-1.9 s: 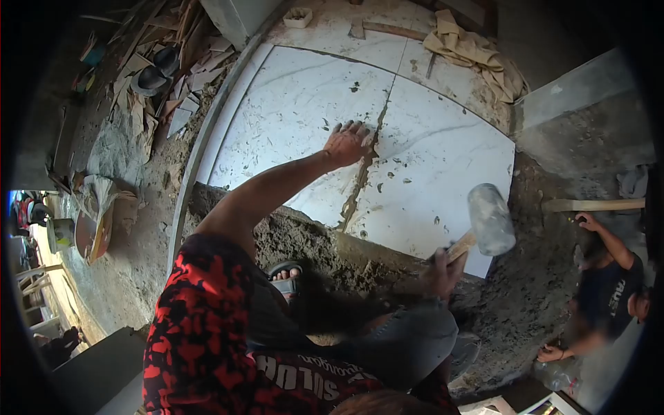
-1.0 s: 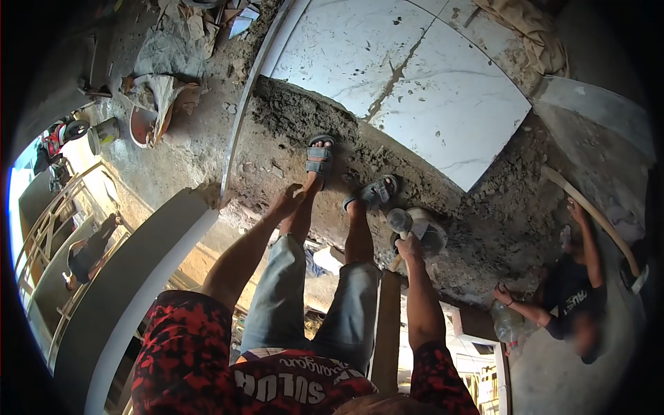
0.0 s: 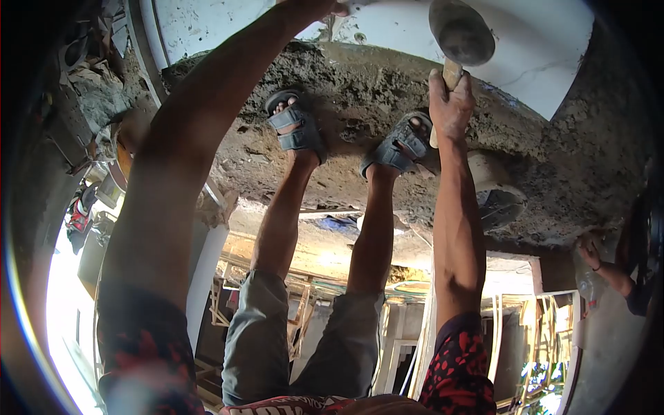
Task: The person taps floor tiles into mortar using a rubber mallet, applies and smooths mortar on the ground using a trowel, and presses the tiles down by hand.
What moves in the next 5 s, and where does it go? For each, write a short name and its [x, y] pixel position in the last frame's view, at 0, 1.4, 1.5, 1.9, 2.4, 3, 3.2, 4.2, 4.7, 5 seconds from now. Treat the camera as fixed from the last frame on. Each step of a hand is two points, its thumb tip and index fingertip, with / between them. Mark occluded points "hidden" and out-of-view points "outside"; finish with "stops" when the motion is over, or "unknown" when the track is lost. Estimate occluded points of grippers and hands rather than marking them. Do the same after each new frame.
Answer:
rubber mallet with wooden handle: [458, 52] outside outside [487, 53] [485, 72] [506, 83] [513, 87] [560, 138] [541, 113] [511, 90]
left hand: [345, 12]/outside outside unknown
right hand: [434, 69]/[446, 76] [468, 8]/[465, 22] [470, 6]/[471, 19] [468, 57]/[462, 65] [464, 82]/[464, 78] [482, 87]/[480, 90] [492, 91]/[486, 96] [539, 138]/[522, 126] [523, 119]/[505, 112] [493, 101]/[488, 106]

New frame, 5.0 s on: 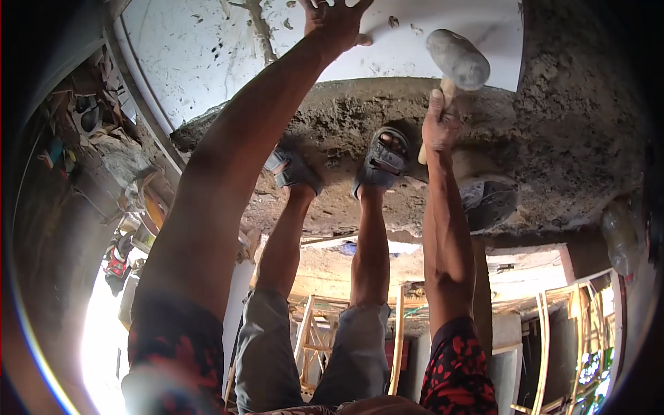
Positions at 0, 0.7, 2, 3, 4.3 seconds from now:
rubber mallet with wooden handle: [452, 75] [404, 54] [443, 5] outside outside
left hand: [370, 42]/outside [260, 176]/[248, 156] [363, 62]/[360, 12] stops
right hand: [435, 93]/[438, 100] [390, 82]/[403, 85] [431, 46]/[446, 36] outside outside

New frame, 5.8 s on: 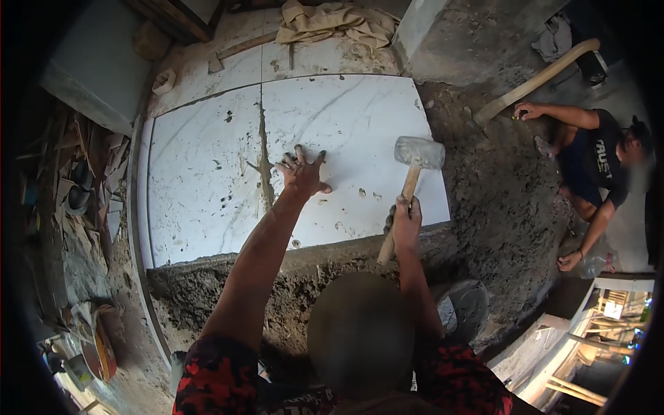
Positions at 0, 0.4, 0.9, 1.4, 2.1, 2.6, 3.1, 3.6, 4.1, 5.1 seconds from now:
rubber mallet with wooden handle: [415, 168] [437, 174] [450, 206] [426, 164] [415, 140] [353, 123] [326, 131] [319, 144] [332, 171] [233, 191]
left hand: [327, 192]/[323, 152] [328, 191]/[323, 157] [373, 242]/[382, 221] [369, 237]/[381, 218] [373, 238]/[380, 220] [374, 237]/[381, 222] [374, 237]/[381, 221] [375, 235]/[381, 221] [375, 236]/[380, 221] [202, 264]/[199, 234]
right hand: [401, 197]/[402, 196] [420, 206]/[419, 204] [431, 229]/[428, 228] [422, 184]/[431, 182] [401, 172]/[401, 175] [359, 156]/[367, 158] [340, 162]/[352, 161] [338, 171]/[351, 168] [356, 192]/[368, 184] [267, 253]/[272, 234]

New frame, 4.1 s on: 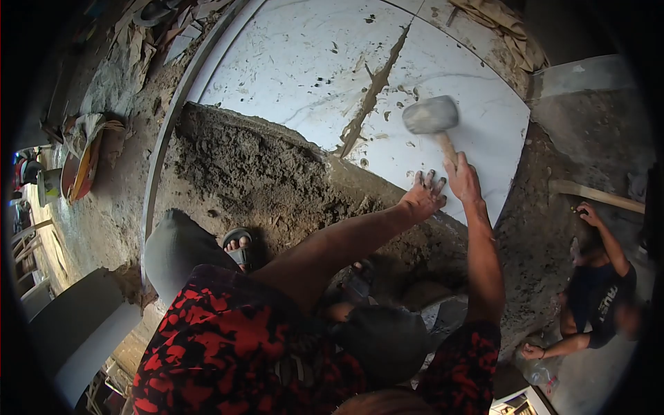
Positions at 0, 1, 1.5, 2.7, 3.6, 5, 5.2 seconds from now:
rubber mallet with wooden handle: [437, 128] [378, 71] [292, 95] [296, 93] [328, 61] [342, 107] [334, 98]
left hand: [432, 207]/[442, 198] [256, 125]/[273, 95] [253, 121]/[266, 97] [253, 119]/[267, 93] [283, 134]/[297, 104] [287, 135]/[303, 111] [285, 134]/[295, 108]
right hand: [446, 159]/[457, 160] [368, 149]/[379, 136] [305, 150]/[318, 132] [318, 142]/[331, 128] [334, 122]/[348, 118] [344, 152]/[354, 152] [339, 149]/[352, 147]

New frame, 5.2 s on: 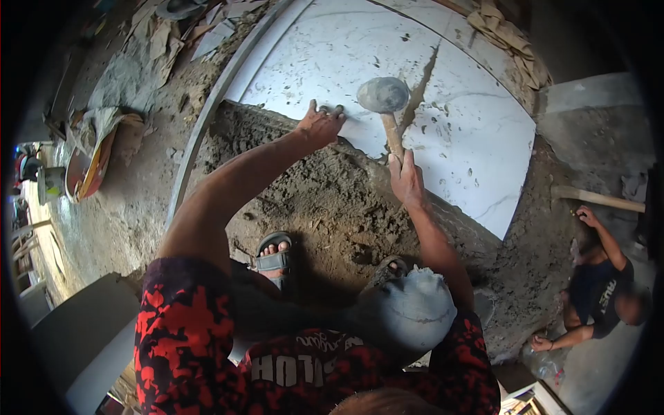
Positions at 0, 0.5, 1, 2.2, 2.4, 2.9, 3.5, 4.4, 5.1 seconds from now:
rubber mallet with wooden handle: [387, 110] [336, 68] [356, 86] [314, 233] stops
left hand: [333, 140]/[342, 116] [334, 133]/[339, 120] [330, 136]/[336, 119] [239, 77]/[237, 75] [217, 70]/[210, 57] [262, 78]/[264, 62] [298, 128]/[316, 106] stops
right hand: [391, 157]/[400, 156] [363, 110]/[374, 107] [372, 140]/[376, 143] [357, 260]/[355, 264] [357, 263]/[354, 265] [350, 260]/[349, 256] [349, 262]/[350, 247] [361, 157]/[362, 146] [363, 151]/[364, 135]

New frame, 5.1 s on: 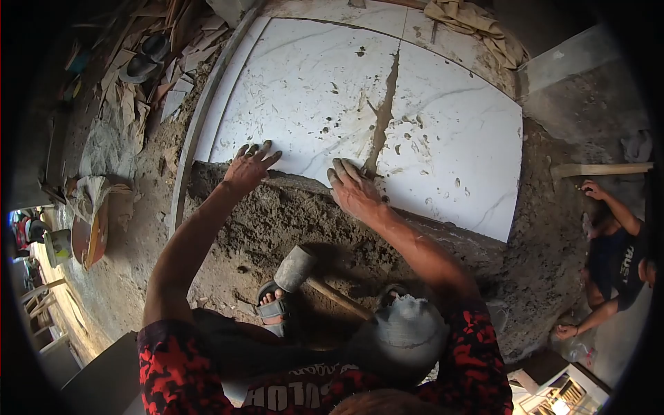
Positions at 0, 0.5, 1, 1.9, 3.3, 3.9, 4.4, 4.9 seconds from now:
rubber mallet with wooden handle: [307, 278] [307, 278] [311, 272] [212, 70] [157, 63] [158, 65] [156, 94] [341, 143]
left hand: [266, 175]/[280, 152] [268, 175]/[278, 151] [183, 185]/[184, 155] [238, 172]/[248, 152] [230, 164]/[239, 146] [235, 165]/[242, 147] [234, 165]/[243, 148] [239, 170]/[249, 150]
right hand: [335, 189]/[333, 172] [317, 262]/[324, 245] [330, 289]/[334, 278] [216, 88]/[214, 71] [166, 66]/[167, 56] [164, 67]/[166, 57] [161, 91]/[166, 84] [347, 170]/[364, 157]

